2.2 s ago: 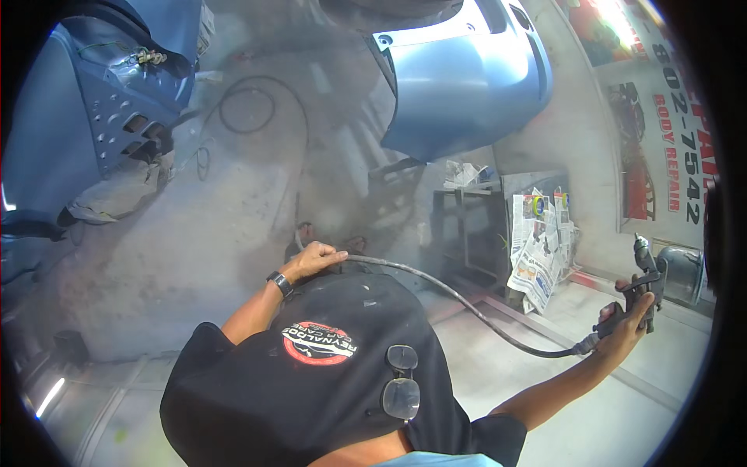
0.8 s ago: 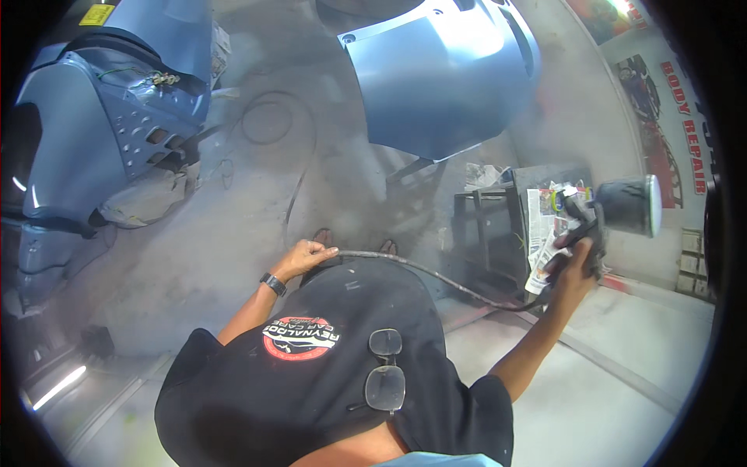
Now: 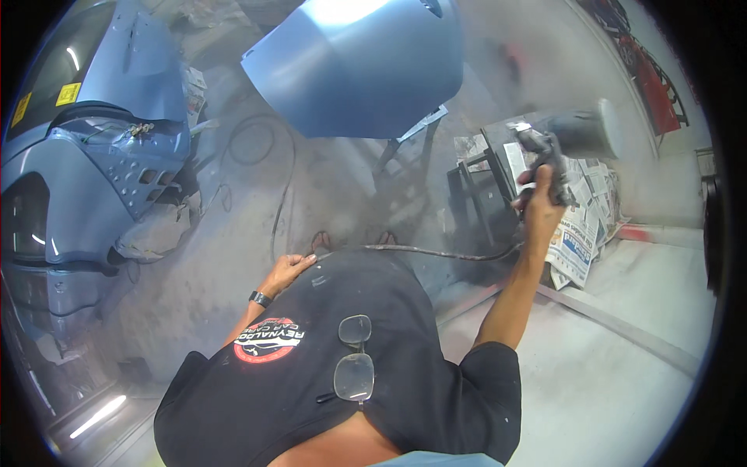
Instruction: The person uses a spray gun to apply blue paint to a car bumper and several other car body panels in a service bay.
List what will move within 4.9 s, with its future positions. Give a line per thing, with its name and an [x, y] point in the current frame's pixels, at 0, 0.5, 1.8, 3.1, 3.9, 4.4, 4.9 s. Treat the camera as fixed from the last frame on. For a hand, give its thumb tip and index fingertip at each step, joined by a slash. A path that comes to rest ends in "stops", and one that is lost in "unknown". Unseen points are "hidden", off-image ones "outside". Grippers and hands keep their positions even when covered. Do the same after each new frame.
metal paint spray gun: [553, 154] [536, 149] [468, 196] [378, 203] [367, 180] [501, 157] [554, 123]
paint-stained air hose: [420, 251] [411, 256] [380, 274] [294, 276] [352, 260] [422, 285] [473, 247]
left hand: [314, 256]/[309, 272] [309, 258]/[303, 274] [289, 280]/[281, 294] [237, 295]/[236, 308] [284, 270]/[284, 281] [323, 274]/[314, 287] [375, 254]/[365, 273]
right hand: [543, 163]/[531, 170] [528, 157]/[519, 165] [461, 203]/[454, 209] [366, 215]/[361, 220] [348, 220]/[363, 204] [492, 170]/[492, 173] [548, 125]/[541, 136]

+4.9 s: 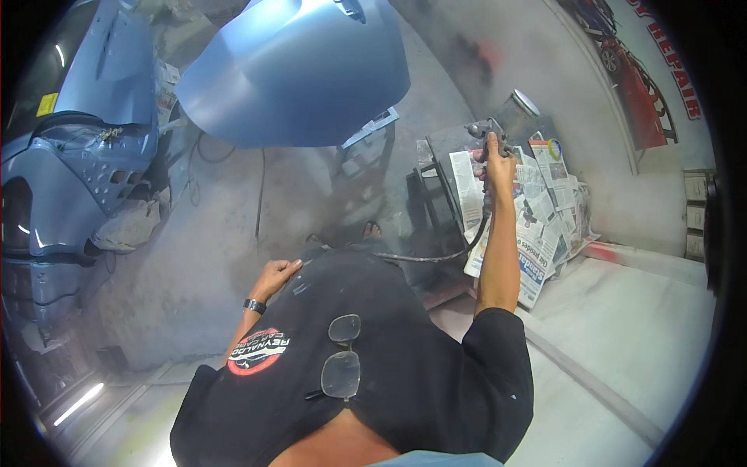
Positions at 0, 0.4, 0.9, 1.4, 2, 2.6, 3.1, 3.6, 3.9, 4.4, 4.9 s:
metal paint spray gun: [500, 131] [493, 108] [512, 42] outside outside [495, 7] [482, 34] outside outside outside [297, 17]
paint-stained air hose: [403, 258] [407, 238] [396, 210] [456, 151] [457, 128] [441, 170] [450, 188] [424, 157] [343, 203] [265, 227] [237, 204]
left hand: [301, 262]/[292, 279] [289, 244]/[287, 259] [292, 223]/[288, 241] [343, 190]/[341, 211] [358, 195]/[359, 218] [340, 214]/[341, 234] [337, 224]/[336, 245] [322, 225]/[325, 241] [247, 260]/[242, 275] [133, 229]/[143, 242] [145, 185]/[145, 204]
right hand: [491, 133]/[485, 144] [491, 107]/[480, 122] [516, 43]/[500, 60] outside outside [499, 4]/[489, 16] [484, 37]/[479, 50] outside [431, 1]/[416, 10] [367, 28]/[347, 5] [234, 42]/[339, 40]

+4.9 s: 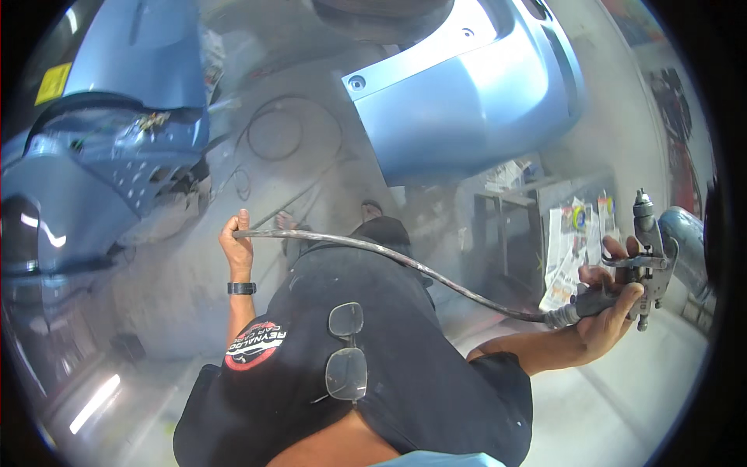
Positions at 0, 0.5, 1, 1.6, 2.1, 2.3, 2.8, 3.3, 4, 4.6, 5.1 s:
metal paint spray gun: [654, 259] [535, 416] [493, 422] [522, 362] [324, 118] [417, 12] outside outside hidden hidden hidden
paint-stained air hose: [391, 253] [281, 232] [283, 206] [288, 163] [265, 119] [277, 96] [280, 18] outside outside outside outside
left hand: [243, 211]/[241, 236] [228, 88]/[213, 108] [282, 65]/[257, 71] [318, 48]/[292, 48] [294, 32]/[273, 35] [290, 15]/[269, 23] outside outside outside outside outside
right hand: [647, 287]/[635, 242] [503, 455]/[523, 386] [464, 446]/[471, 405] [475, 339]/[435, 343] [281, 75]/[299, 162] outside/[390, 49] outside outside unknown

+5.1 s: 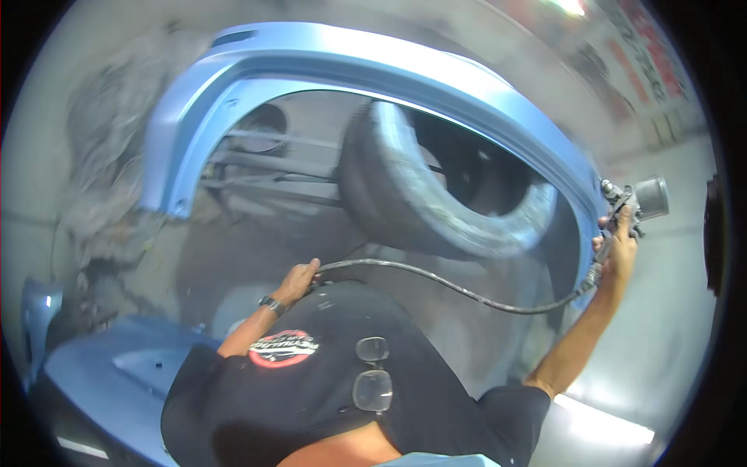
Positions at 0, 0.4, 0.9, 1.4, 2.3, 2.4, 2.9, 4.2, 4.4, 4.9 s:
metal paint spray gun: [626, 203] [339, 22] [602, 225] [608, 236] [245, 123] [283, 94] [216, 235] [183, 126] [155, 123] [57, 197]
paint-stained air hose: [444, 281] [364, 242] [424, 300] [421, 308] [362, 256] [362, 254] [259, 262] [255, 259] [250, 265] [187, 297]
left hand: [317, 259]/[314, 282] [266, 281]/[274, 301] [294, 263]/[288, 283] [297, 263]/[292, 285] [254, 303]/[269, 316] [253, 301]/[268, 316] [234, 315]/[218, 308] [160, 245]/[159, 267] [151, 238]/[149, 257] [137, 200]/[130, 214]
right hand: [627, 205]/[612, 212] [331, 44]/[350, 72] [600, 234]/[583, 239] [605, 243]/[592, 246] [257, 189]/[275, 182] [285, 151]/[304, 151] [246, 286]/[253, 268] [132, 175]/[229, 138] [109, 160]/[205, 133] [42, 201]/[84, 214]

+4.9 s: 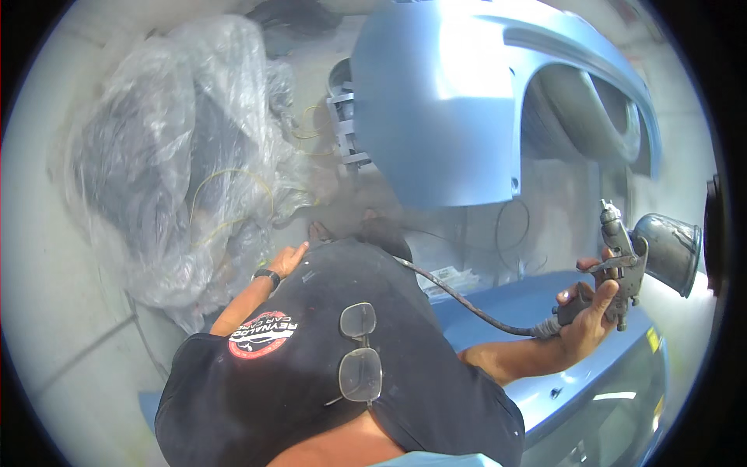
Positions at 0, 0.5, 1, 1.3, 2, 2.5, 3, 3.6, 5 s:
metal paint spray gun: [628, 257] [555, 326] [404, 287] [413, 290] [376, 235] [371, 259] [363, 219] [324, 273] [342, 314]
paint-stained air hose: [444, 286] [385, 265] [290, 257] [283, 225] [244, 198] [265, 197] [254, 177] [273, 194] [264, 164]
left hand: [307, 242]/[296, 263] [286, 208]/[271, 229] [215, 215]/[205, 235] [196, 210]/[193, 232] [159, 208]/[164, 233] [189, 188]/[181, 213] [185, 171]/[175, 193] [212, 166]/[198, 185] [221, 134]/[211, 150]
right hand: [621, 278]/[612, 251] [557, 356]/[547, 314] [404, 301]/[392, 287] [412, 301]/[400, 277] [374, 240]/[360, 230] [367, 263]/[354, 248] [361, 221]/[347, 213] [302, 265]/[311, 264] [331, 310]/[332, 300]

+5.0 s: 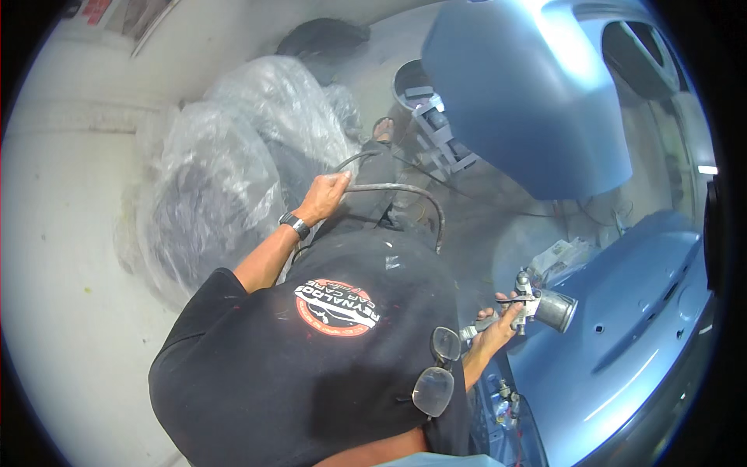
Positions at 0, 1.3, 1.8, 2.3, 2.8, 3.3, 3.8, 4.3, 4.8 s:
metal paint spray gun: [531, 304] [516, 306] [496, 313] [503, 336] [475, 330] [419, 338] [453, 324] [435, 320] [465, 259]
paint-stained air hose: [409, 188] [423, 180] [428, 206] [431, 219] [404, 237] [375, 236] [390, 229] [371, 220] [404, 186]
left hand: [348, 172]/[339, 192] [398, 143]/[378, 134] [400, 139]/[383, 127] [406, 140]/[384, 133] [401, 158]/[383, 147] [394, 158]/[380, 146] [379, 150]/[364, 142] [378, 141]/[365, 131] [387, 126]/[367, 116]
right hand: [524, 304]/[515, 294] [509, 309]/[501, 296] [491, 314]/[484, 303] [505, 335]/[494, 324] [471, 327]/[463, 317] [417, 337]/[409, 325] [448, 321]/[439, 311] [433, 316]/[424, 305] [461, 263]/[449, 248]

